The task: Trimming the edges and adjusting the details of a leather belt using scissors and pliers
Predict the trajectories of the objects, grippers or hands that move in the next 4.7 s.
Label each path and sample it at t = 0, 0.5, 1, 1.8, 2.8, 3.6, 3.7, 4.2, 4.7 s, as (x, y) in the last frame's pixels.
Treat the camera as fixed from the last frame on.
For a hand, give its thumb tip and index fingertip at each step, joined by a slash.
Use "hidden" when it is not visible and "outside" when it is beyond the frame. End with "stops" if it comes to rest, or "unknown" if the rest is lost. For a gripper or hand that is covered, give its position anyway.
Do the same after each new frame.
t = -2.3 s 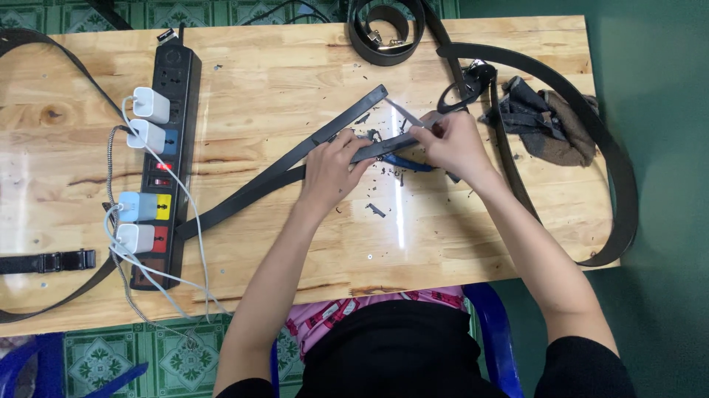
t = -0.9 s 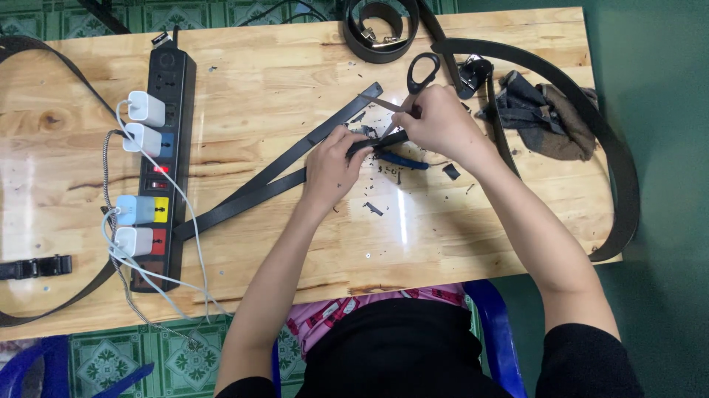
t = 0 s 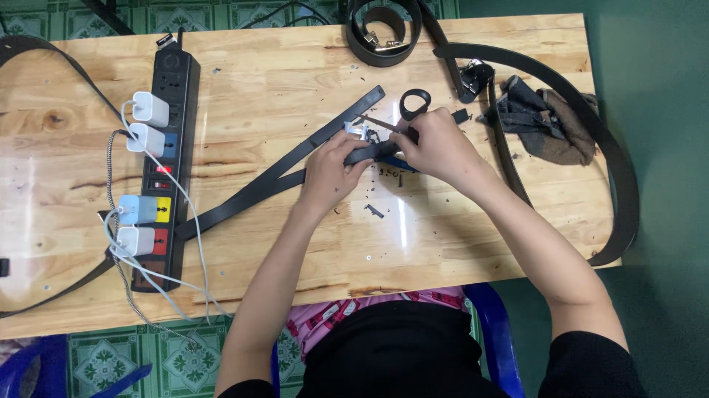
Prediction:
narrow black leather belt strap: (291, 179) (291, 178) (285, 188) (319, 187) stops
black-handled scissors: (401, 127) (396, 130) (393, 130) (416, 144) (400, 151) (422, 177) (423, 179) (421, 177) (412, 154)
left hand: (370, 163)/(369, 147) (370, 163)/(367, 148) (369, 153)/(357, 149) (429, 128)/(426, 125) (400, 104)/(392, 132) (432, 105)/(416, 112) (434, 105)/(418, 110) (432, 108)/(421, 101) (437, 121)/(430, 104)
right hand: (397, 136)/(392, 133) (397, 137)/(394, 137) (396, 140)/(393, 138) (428, 158)/(431, 147) (458, 119)/(442, 78) (302, 112)/(312, 17) (303, 106)/(316, 10) (303, 137)/(296, 40) (313, 90)/(339, 69)

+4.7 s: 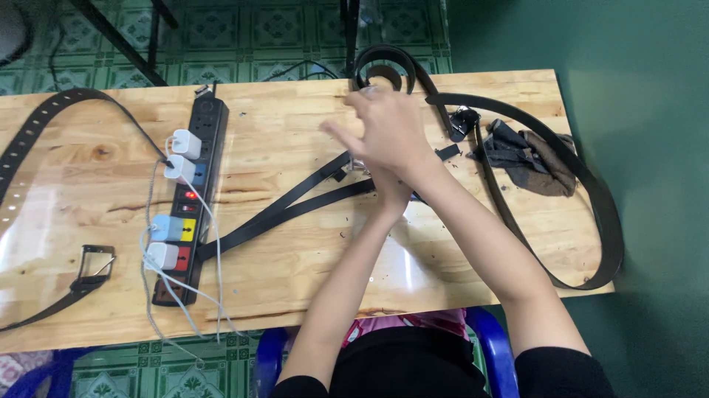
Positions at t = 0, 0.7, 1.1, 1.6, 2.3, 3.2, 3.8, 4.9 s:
black-handled scissors: (406, 178) (394, 149) (389, 153) (387, 150) (372, 153) (394, 152) (372, 169) (391, 166)
left hand: (428, 151)/(421, 137) (396, 172)/(393, 144) (280, 172)/(282, 166) (349, 203)/(342, 186) (335, 204)/(332, 193) stops
right hand: (325, 123)/(345, 109) (394, 107)/(385, 117) (384, 113)/(379, 146) (388, 123)/(374, 159) (376, 131)/(363, 159) (422, 120)/(401, 142) (357, 149)/(380, 174) (418, 125)/(397, 127)

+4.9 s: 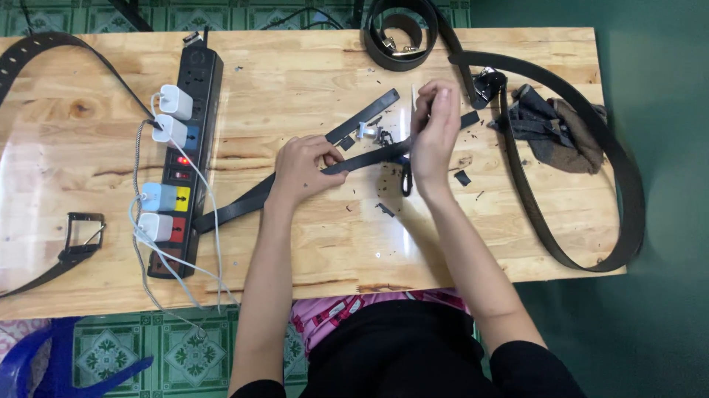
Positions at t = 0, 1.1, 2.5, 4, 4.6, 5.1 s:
narrow black leather belt strap: (338, 168) (343, 170) (313, 183) (291, 192) (289, 190) (294, 188)
black-handled scissors: (412, 138) (408, 136) (386, 151) (406, 148) (431, 136) (454, 124)
left hand: (346, 175)/(341, 161) (348, 177)/(341, 164) (395, 158)/(391, 132) (346, 136)/(339, 118) (344, 144)/(358, 143) (380, 160)/(378, 148)
right hand: (448, 91)/(423, 92) (414, 129)/(411, 123) (399, 117)/(398, 131) (397, 107)/(404, 103) (399, 105)/(425, 107) (426, 129)/(461, 120)

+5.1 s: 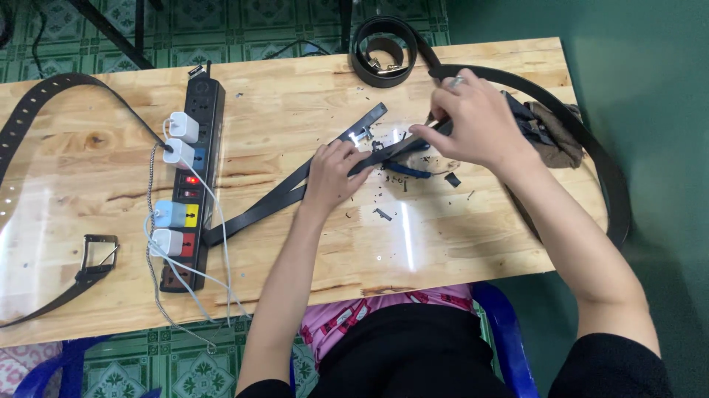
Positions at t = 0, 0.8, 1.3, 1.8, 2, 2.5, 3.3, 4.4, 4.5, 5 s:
narrow black leather belt strap: (295, 195) (303, 185) (311, 182) (314, 176) (315, 176) (322, 183) (327, 177) (337, 187) (339, 189) (342, 187)
black-handled scissors: (434, 124) (464, 93) (438, 111) stops
left hand: (373, 166)/(370, 154) (373, 157)/(372, 143) (373, 163)/(378, 145) (379, 167)/(382, 153) (378, 166)/(386, 154) (373, 148)/(389, 137) (402, 163)/(401, 148) (412, 173)/(403, 156) stops
right hand: (411, 131)/(441, 121) (489, 93)/(497, 111) (444, 119)/(457, 129) (432, 138)/(446, 128) (412, 146)/(420, 137) (431, 126)/(413, 125) (408, 166)/(403, 145) (415, 167)/(413, 156) (415, 171)/(411, 159) (417, 167)/(406, 150)

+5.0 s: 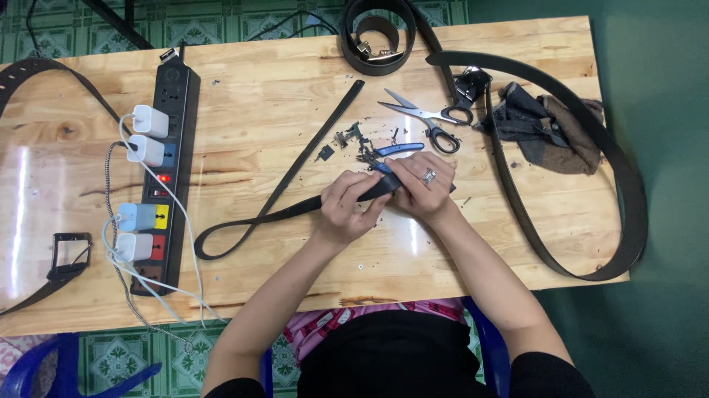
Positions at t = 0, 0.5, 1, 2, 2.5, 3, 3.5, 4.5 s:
narrow black leather belt strap: (308, 205) (304, 212) (300, 211) (350, 209) (354, 206) (357, 195) stops
left hand: (388, 193)/(381, 173) (385, 184)/(389, 170) (368, 171)/(372, 167) (373, 179)/(378, 175) (373, 185)/(375, 183) (380, 187)/(383, 180) (384, 186)/(375, 157) (388, 187)/(381, 159)
right hand: (392, 186)/(383, 162) (405, 150)/(409, 149) (369, 193)/(380, 142) (357, 194)/(371, 156) (362, 188)/(374, 160) (373, 187)/(375, 162) stops

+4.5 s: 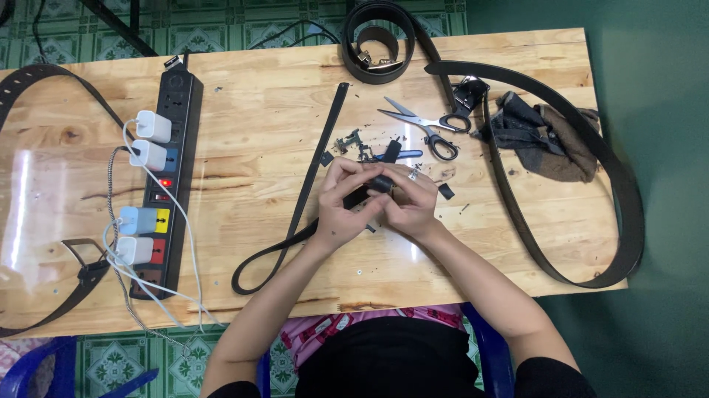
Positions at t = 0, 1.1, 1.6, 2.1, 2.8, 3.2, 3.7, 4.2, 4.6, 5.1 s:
narrow black leather belt strap: (354, 198) (309, 196) (309, 196) (305, 195) (287, 196) (282, 198) (289, 197) stops
blue-handled pliers: (403, 156) (403, 156) (403, 156) (403, 156) (394, 172) (408, 155) (393, 173) (392, 174) (393, 171) (394, 168)
left hand: (387, 192)/(379, 164) (380, 181)/(379, 185) (369, 172)/(370, 146) (364, 167)/(359, 142) (341, 154)/(312, 132) (335, 150)/(330, 139) (350, 158)/(345, 146) (358, 157)/(355, 146) stops
right hand: (371, 191)/(375, 171) (388, 163)/(381, 147) (416, 148)/(410, 131) (424, 151)/(426, 133) (385, 179)/(398, 171) (401, 163)/(406, 162) (376, 180)/(389, 162) (375, 173)/(385, 154) (376, 169)/(375, 156) (378, 169)/(383, 159)

